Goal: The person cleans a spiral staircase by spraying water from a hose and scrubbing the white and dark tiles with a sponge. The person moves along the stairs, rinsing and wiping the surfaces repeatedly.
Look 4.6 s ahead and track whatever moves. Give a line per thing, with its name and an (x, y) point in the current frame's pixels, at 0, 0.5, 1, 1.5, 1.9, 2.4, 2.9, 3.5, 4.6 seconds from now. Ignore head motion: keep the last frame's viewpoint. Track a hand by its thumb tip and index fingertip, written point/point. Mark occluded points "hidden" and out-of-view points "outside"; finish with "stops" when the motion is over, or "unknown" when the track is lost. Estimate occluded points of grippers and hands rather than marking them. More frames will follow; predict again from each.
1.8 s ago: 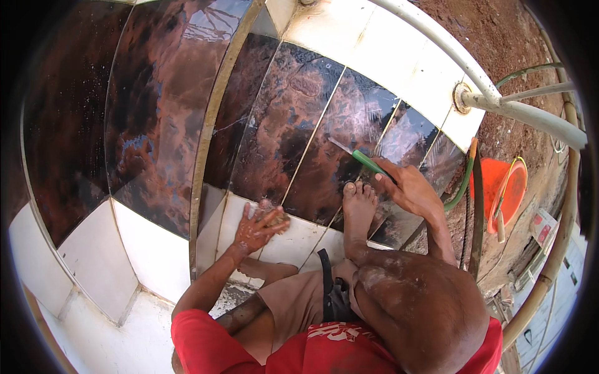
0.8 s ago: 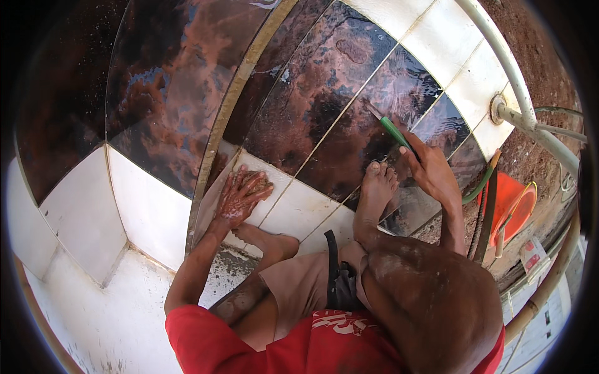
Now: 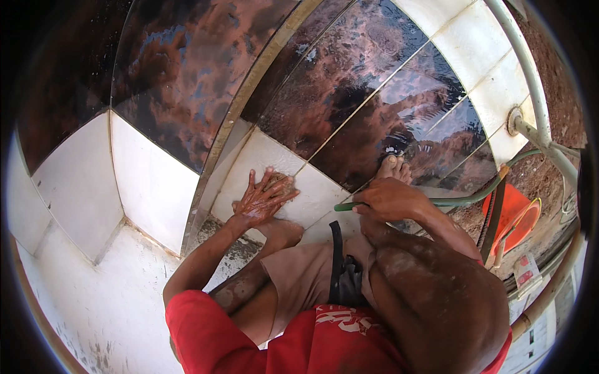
green garden hose: (440, 202) (419, 180) (494, 161) (447, 146) (464, 153) (518, 174) (530, 162) (491, 135) (555, 176)
brown sponge: (280, 185) (253, 184) (365, 155) (399, 100) (449, 198) (448, 133) (474, 116) (491, 165) (479, 190)
left hand: (280, 203)/(296, 192) (258, 206)/(271, 191) (357, 176)/(375, 166) (403, 126)/(420, 111) (439, 207)/(447, 210) (424, 144)/(445, 152) (452, 128)/(466, 131) (527, 129)/(505, 94) (546, 183)/(542, 177)
right hand: (357, 211)/(362, 204) (308, 198)/(320, 193) (411, 178)/(418, 175) (459, 153)/(457, 148) (473, 161)/(471, 153) (472, 134)/(472, 130) (493, 140)/(498, 137) (452, 84)/(450, 80) (452, 164)/(467, 160)

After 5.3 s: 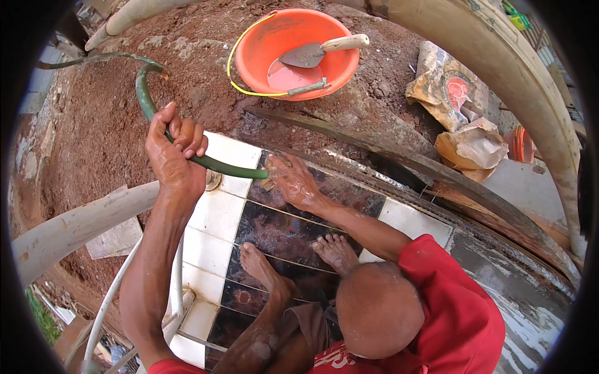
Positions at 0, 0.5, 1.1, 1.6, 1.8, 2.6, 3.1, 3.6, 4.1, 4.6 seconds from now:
green garden hose: (150, 110) (116, 104) (218, 124) (239, 136) (246, 138) (256, 141) (268, 151) (260, 148) (274, 151) (274, 153)
brown sponge: (274, 175) (230, 150) (354, 194) (329, 169) (389, 197) (387, 211) (382, 236) (340, 232) (289, 253) (299, 251)
left hand: (168, 103)/(169, 131) (134, 99)/(137, 128) (228, 113)/(242, 138) (263, 139)/(263, 159) (277, 153)/(264, 175) (280, 148)/(262, 172) (286, 143)/(274, 175) (279, 135)/(267, 167) (293, 140)/(279, 171) (294, 145)/(275, 171)
right hand: (281, 182)/(270, 170) (233, 173)/(220, 159) (347, 204)/(339, 188) (308, 187)/(305, 170) (367, 202)/(373, 186) (352, 215)/(365, 200) (347, 239)/(357, 223) (315, 239)/(321, 223) (276, 262)/(276, 259) (280, 258)/(276, 253)

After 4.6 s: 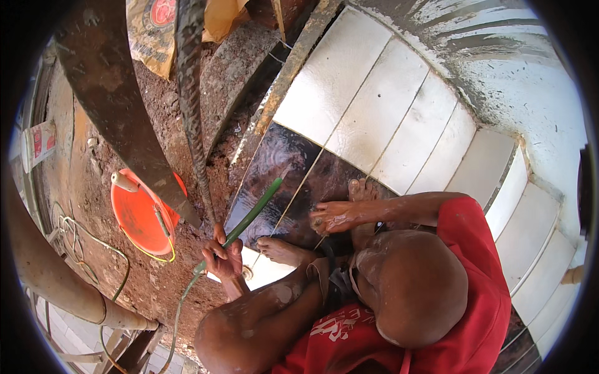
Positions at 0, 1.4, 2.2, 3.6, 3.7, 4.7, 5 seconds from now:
green garden hose: (203, 265) (258, 213) (252, 212) (246, 223) (247, 222) (235, 234) (234, 232)
brown sponge: (319, 223) (435, 147) (334, 56) (447, 108) (444, 107) (337, 41) (327, 89)
left hand: (197, 250)/(220, 258) (241, 221)/(256, 218) (262, 202)/(272, 190) (256, 211)/(264, 202) (256, 210)/(265, 202) (247, 201)/(250, 191) (246, 194)/(249, 187)
right hand: (328, 233)/(324, 232) (435, 153)/(442, 142) (342, 68)/(341, 50) (441, 112)/(449, 99) (445, 115)/(453, 104) (340, 49)/(336, 34) (333, 96)/(324, 82)

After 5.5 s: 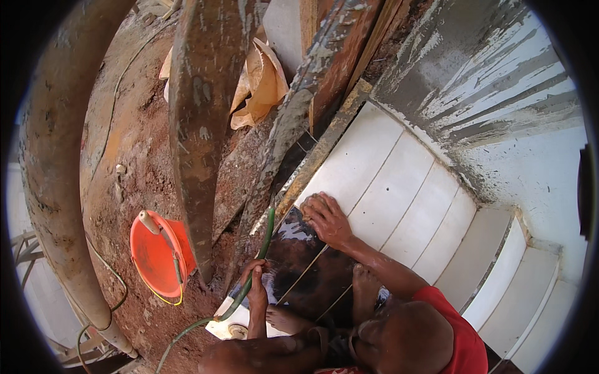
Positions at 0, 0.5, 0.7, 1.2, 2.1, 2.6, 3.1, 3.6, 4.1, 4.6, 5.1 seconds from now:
green garden hose: (239, 298) (242, 294) (239, 290) (234, 282) (229, 279) (235, 280) (232, 290) stops
brown sponge: (313, 207) (360, 122) (380, 119) (403, 224) (458, 197) (420, 274) (286, 199) (261, 165) (263, 174) (468, 208) (447, 180)
left hand: (257, 265)/(262, 262) (257, 267)/(262, 263) (249, 269)/(254, 264) (243, 263)/(246, 258) (239, 258)/(240, 254) (242, 261)/(245, 257) (240, 265)/(243, 259) (243, 266)/(246, 260) (245, 267)/(248, 261) (240, 263)/(244, 258) (246, 263)/(249, 260)
right hand: (311, 222)/(305, 208) (364, 131)/(359, 116) (380, 126)/(380, 112) (402, 234)/(404, 220) (457, 204)/(460, 192) (420, 278)/(424, 269) (278, 210)/(285, 200) (248, 160)/(251, 160) (251, 161)/(267, 177) (465, 210)/(481, 209) (437, 185)/(444, 175)

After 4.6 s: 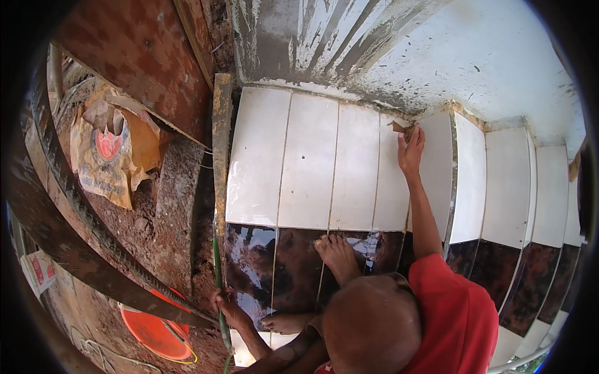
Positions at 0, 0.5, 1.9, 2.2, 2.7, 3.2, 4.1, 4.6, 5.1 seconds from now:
green garden hose: (223, 320) (226, 321) (221, 318) (222, 319) (223, 319) (224, 322) (223, 326) (228, 338) (234, 340)
brown sponge: (402, 129) (365, 114) (303, 153) (307, 161) (328, 190) (298, 217) (238, 186) (201, 224) (202, 240)
left hand: (216, 297)/(218, 290) (221, 295)/(224, 289) (213, 296)/(216, 286) (216, 293)/(219, 284) (218, 295)/(220, 286) (219, 296)/(221, 287) (224, 292)/(226, 282) (227, 308)/(227, 297) (233, 316)/(232, 307)
right hand: (399, 133)/(416, 123) (359, 124)/(359, 111) (317, 164)/(309, 158) (318, 175)/(307, 172) (342, 200)/(333, 197) (309, 231)/(300, 231) (248, 194)/(238, 195) (189, 230)/(193, 222) (192, 249)/(193, 245)

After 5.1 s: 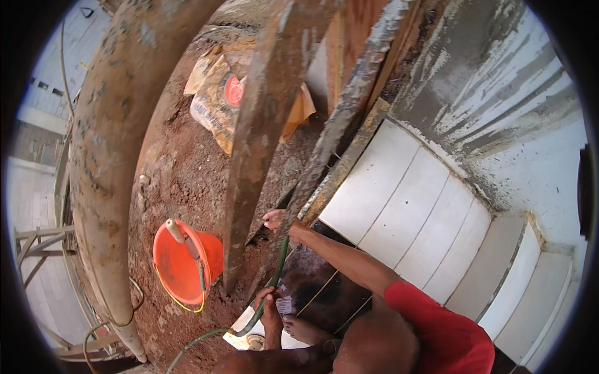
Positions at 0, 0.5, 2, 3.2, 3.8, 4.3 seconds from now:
green garden hose: (256, 316) (276, 258) (258, 298) (258, 298) hidden hidden
brown sponge: (277, 221) (263, 204) (415, 173) (317, 257) (519, 255) outside
left hand: (268, 297)/(270, 290) (263, 273)/(261, 269) (281, 258)/(293, 250) (306, 267)/(313, 259) (368, 159)/(365, 168) (506, 190)/(478, 188)
right hand: (264, 223)/(265, 220) (254, 200)/(263, 209) (409, 175)/(416, 165) (311, 268)/(305, 256) (522, 254)/(525, 253) (415, 372)/outside

